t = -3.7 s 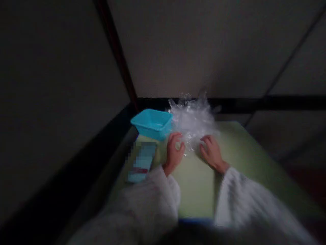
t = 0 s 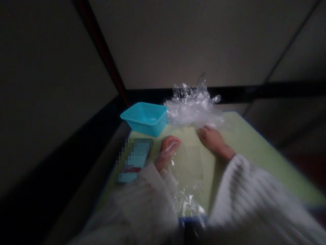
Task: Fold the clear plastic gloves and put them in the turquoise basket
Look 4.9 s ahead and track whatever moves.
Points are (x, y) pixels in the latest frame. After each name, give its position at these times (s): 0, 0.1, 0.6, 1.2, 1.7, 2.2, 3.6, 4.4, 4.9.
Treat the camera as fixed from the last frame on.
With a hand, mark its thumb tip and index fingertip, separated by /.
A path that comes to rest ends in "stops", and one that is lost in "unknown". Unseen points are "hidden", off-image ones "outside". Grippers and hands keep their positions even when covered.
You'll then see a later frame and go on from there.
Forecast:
clear plastic glove: (183, 182) (184, 182) (185, 180) (186, 166) (189, 170) (189, 170) (191, 169) (193, 170) (190, 166)
clear plastic glove: (209, 122) (209, 123) (217, 130) stops
left hand: (180, 141)/(180, 139) (180, 142)/(179, 141) (180, 141)/(179, 138) (162, 132)/(163, 128) (193, 162)/(188, 146) (185, 165)/(180, 147) (197, 206)/(209, 181) (199, 236)/(217, 206) (172, 162)/(173, 150)
right hand: (200, 136)/(199, 134) (200, 136)/(199, 134) (183, 160)/(182, 139) (198, 147)/(195, 136) (191, 151)/(188, 139) (190, 151)/(188, 136) (196, 147)/(193, 134) (196, 157)/(190, 143) (196, 153)/(193, 139)

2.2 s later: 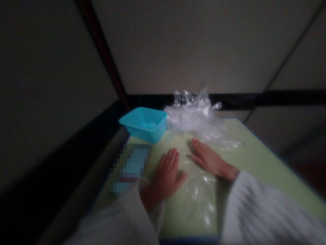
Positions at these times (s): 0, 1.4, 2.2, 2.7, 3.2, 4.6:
clear plastic glove: (190, 180) (192, 179) (194, 181) (191, 175) (188, 173) (189, 171)
left hand: (186, 175)/(180, 155) (200, 225)/(212, 194) outside/(221, 225) (172, 170)/(173, 157) (173, 166)/(178, 154) (187, 193)/(195, 167)
right hand: (191, 160)/(189, 143) (197, 155)/(194, 141) (198, 166)/(191, 150) (197, 161)/(194, 146) (194, 160)/(190, 145) (204, 181)/(209, 184)

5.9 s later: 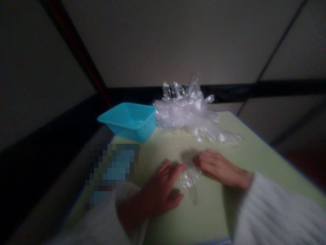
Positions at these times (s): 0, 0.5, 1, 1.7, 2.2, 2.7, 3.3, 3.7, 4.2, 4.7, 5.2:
clear plastic glove: (214, 132) (214, 132) (214, 132) (214, 132) (214, 132) (214, 132) (213, 129) (214, 130) (209, 128) (216, 125) (217, 123)
left hand: (180, 195)/(186, 169) (179, 193)/(185, 181) (190, 233)/(200, 207) outside/(213, 218) outside/(215, 224) outside/(215, 229) outside/(214, 222) outside/(212, 226) (191, 239)/(208, 226) (192, 236)/(206, 228) (193, 237)/(206, 230)
right hand: (199, 168)/(196, 170) (196, 181)/(195, 176) (195, 169)/(185, 155) (188, 179)/(180, 157) (198, 155)/(194, 139) (201, 149)/(197, 136) (211, 143)/(209, 142) (223, 136)/(221, 138) (219, 132)/(216, 128) (200, 133)/(198, 135) (197, 138)/(193, 138)

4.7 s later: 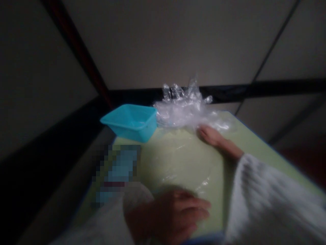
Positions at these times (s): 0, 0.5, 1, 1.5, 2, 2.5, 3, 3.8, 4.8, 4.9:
clear plastic glove: (183, 170) (184, 170) (184, 169) (188, 172) (191, 174) (197, 147) (190, 172) (191, 176) (186, 175) (186, 175)
left hand: (195, 227)/(208, 220) (197, 228)/(208, 222) (193, 224)/(205, 218) (172, 165)/(177, 168) (181, 172)/(184, 176) (171, 154)/(189, 160) (159, 147)/(175, 148) (177, 178)/(181, 156) (159, 156)/(157, 153) (155, 155)/(152, 150)
right hand: (200, 132)/(198, 134) (198, 137)/(194, 137) (200, 137)/(195, 134) (203, 140)/(206, 142) (204, 135)/(204, 137) (214, 122)/(213, 114) (186, 232)/(172, 232) (208, 149)/(205, 141) (220, 144)/(210, 135) (219, 141)/(211, 135)

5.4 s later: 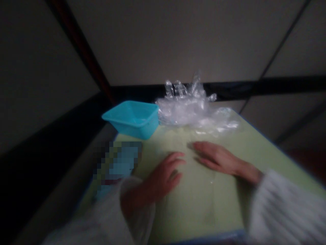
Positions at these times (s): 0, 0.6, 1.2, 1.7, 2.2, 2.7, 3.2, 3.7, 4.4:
clear plastic glove: (188, 174) (190, 176) (192, 174) (192, 171) (193, 174) (192, 173) (193, 173) (193, 170) (191, 168)
left hand: (178, 174)/(186, 165) (190, 202)/(198, 175) (168, 166)/(176, 153) (174, 171)/(184, 159) (175, 174)/(184, 161) (186, 193)/(189, 190) (191, 199)/(198, 182) (178, 174)/(184, 163) (188, 217)/(198, 187)
right hand: (201, 162)/(191, 147) (205, 164)/(194, 143) (199, 231)/(172, 194) (202, 240)/(172, 202) (204, 164)/(189, 153) (205, 156)/(195, 149) (206, 157)/(195, 151) (208, 152)/(199, 148) (216, 196)/(193, 151)

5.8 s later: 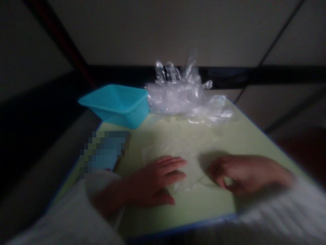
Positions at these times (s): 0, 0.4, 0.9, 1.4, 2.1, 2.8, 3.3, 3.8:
left hand: (178, 210)/(188, 179) (183, 226)/(197, 186) (185, 232)/(200, 195) (184, 231)/(199, 195) (180, 211)/(193, 186) (160, 152)/(162, 144) (156, 153)/(158, 140) (159, 154)/(162, 142)

